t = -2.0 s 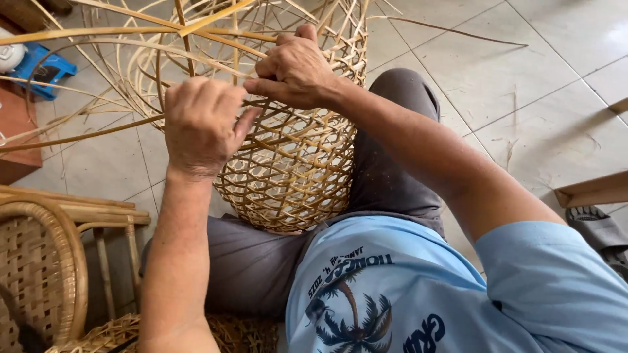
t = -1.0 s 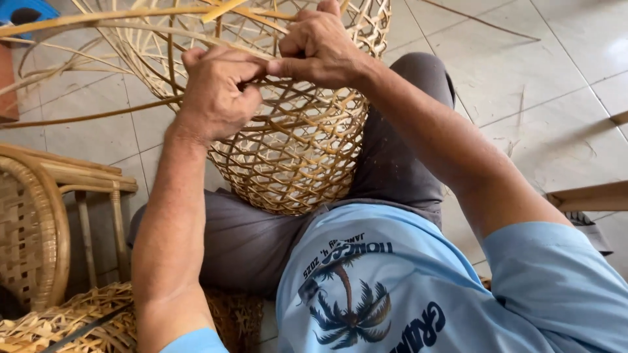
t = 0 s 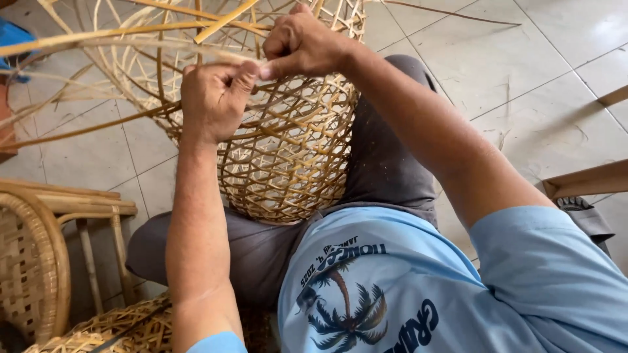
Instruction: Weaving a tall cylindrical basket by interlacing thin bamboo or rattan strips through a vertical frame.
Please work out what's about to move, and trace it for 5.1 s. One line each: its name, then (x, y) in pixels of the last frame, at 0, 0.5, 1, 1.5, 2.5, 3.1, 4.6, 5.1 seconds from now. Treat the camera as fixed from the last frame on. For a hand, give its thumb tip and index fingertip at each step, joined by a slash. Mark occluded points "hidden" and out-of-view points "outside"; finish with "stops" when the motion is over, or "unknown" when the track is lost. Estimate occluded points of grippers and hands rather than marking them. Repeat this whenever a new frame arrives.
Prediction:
open-weave bamboo basket: (277, 118) (268, 122) (269, 118) (267, 111) (270, 112) (273, 109) (250, 118) (248, 119)
left hand: (254, 67)/(258, 83) (254, 75)/(254, 84) (257, 67)/(255, 74) (245, 66)/(241, 79) (265, 63)/(252, 89) (259, 92)/(249, 87) (256, 57)/(242, 72) (259, 52)/(245, 65)
right hand: (258, 76)/(295, 69) (264, 111)/(259, 50) (276, 89)/(227, 61) (198, 36)/(210, 33) (221, 78)/(233, 65) (225, 178)/(235, 145) unknown

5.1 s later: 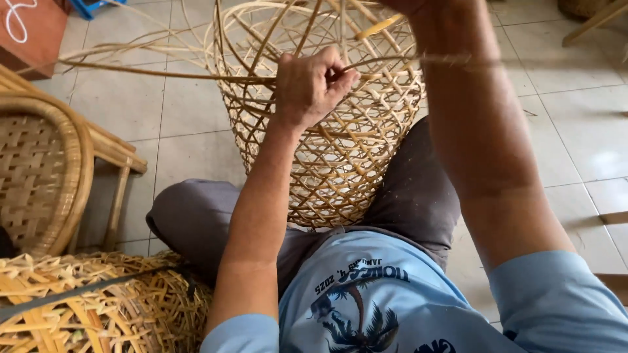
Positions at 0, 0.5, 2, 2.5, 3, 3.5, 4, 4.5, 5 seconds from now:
open-weave bamboo basket: (322, 123) (325, 121) (339, 130) (330, 130) (341, 125) (343, 130) (339, 127) (344, 127) (338, 123)
left hand: (358, 70)/(339, 76) (356, 71)/(335, 77) (334, 61)/(330, 60) (327, 63)/(331, 56) (329, 58)/(331, 52) (321, 64)/(328, 46) (335, 95)/(345, 58) (308, 98)/(316, 77) (308, 71)/(313, 66)

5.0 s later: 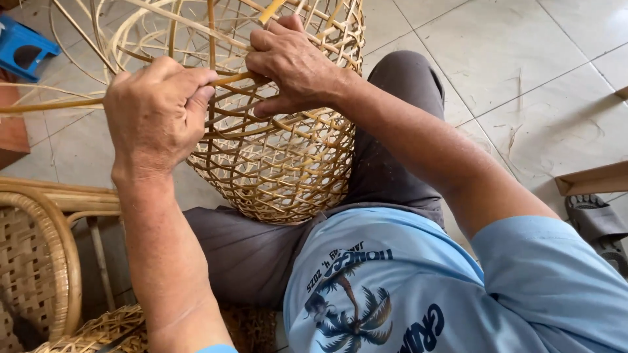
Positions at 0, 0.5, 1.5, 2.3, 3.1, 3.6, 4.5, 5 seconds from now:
open-weave bamboo basket: (270, 118) (274, 119) (277, 111) (290, 104) (281, 109) (278, 107) (281, 108) (282, 118)
left hand: (209, 80)/(211, 73) (204, 91)/(173, 80) unknown
right hand: (254, 113)/(264, 82) (233, 95)/(261, 85) (240, 91)/(266, 82) (243, 88)/(266, 79) (244, 84)/(273, 82) (246, 79)/(273, 72) (255, 66)/(262, 73) (264, 74)/(247, 72)

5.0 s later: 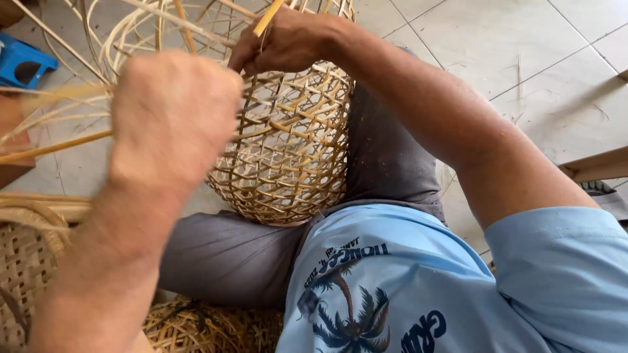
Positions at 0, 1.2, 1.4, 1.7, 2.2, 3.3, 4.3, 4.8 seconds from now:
open-weave bamboo basket: (270, 118) (268, 117) (265, 115) (268, 116) (259, 119) (247, 142) (248, 141) (256, 134)
left hand: (206, 83)/(189, 95) (244, 105)/(206, 69) (244, 99)/(232, 80) (240, 106)/(232, 85) (216, 87)/(208, 78) (250, 90)/(230, 91) (230, 89)/(238, 82) (229, 81)/(240, 80)
right hand: (249, 73)/(231, 72) (230, 76)/(260, 86) (235, 76)/(257, 83) (241, 78)/(270, 84) (218, 57)/(248, 71) (226, 70)/(259, 77) (237, 65)/(265, 71) (237, 64)/(266, 70)

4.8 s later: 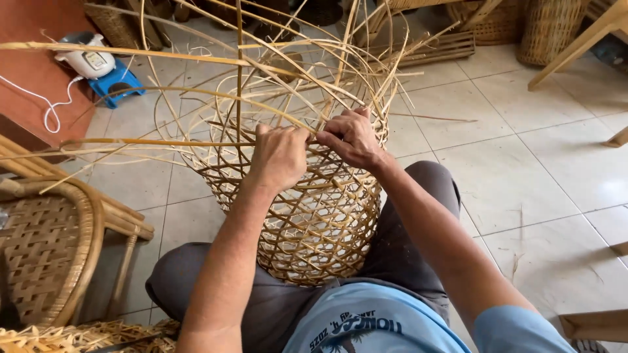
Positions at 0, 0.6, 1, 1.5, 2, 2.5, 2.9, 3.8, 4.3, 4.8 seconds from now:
open-weave bamboo basket: (302, 191) (300, 186) (302, 185) (302, 181) (305, 175) (301, 179) (306, 176) stops
left hand: (297, 146)/(303, 148) (322, 137)/(308, 143) (329, 138)/(308, 145) (329, 138)/(304, 148) (328, 135)/(308, 147) (332, 133)/(310, 145) (336, 134)/(313, 146) (332, 131)/(308, 147) (335, 129)/(314, 147) (337, 133)/(320, 148)
right hand: (312, 137)/(329, 147) (321, 147)/(319, 134) (319, 132)/(320, 132) (328, 114)/(309, 101) (302, 84)/(311, 59) (340, 75)/(350, 87) (324, 75)/(334, 81) (280, 75)/(283, 83) (301, 58)/(280, 76) (290, 92)/(289, 94)

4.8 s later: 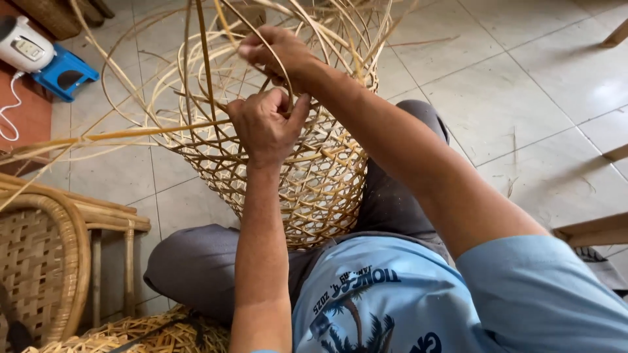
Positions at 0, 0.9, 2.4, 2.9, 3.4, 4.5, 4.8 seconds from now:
open-weave bamboo basket: (286, 142) (288, 140) (298, 132) (296, 143) (289, 141) stops
left hand: (309, 89)/(293, 110) (288, 82)/(268, 82) (183, 175)/(197, 176) (285, 88)/(262, 101) (290, 93)/(263, 90) (290, 96)/(274, 93) (288, 98)/(278, 101)
right hand: (248, 50)/(247, 52) (239, 73)/(236, 50) (163, 202)/(122, 196) (181, 161)/(178, 159) (304, 122)/(295, 105) (309, 142)/(295, 123) (286, 151)/(268, 141)

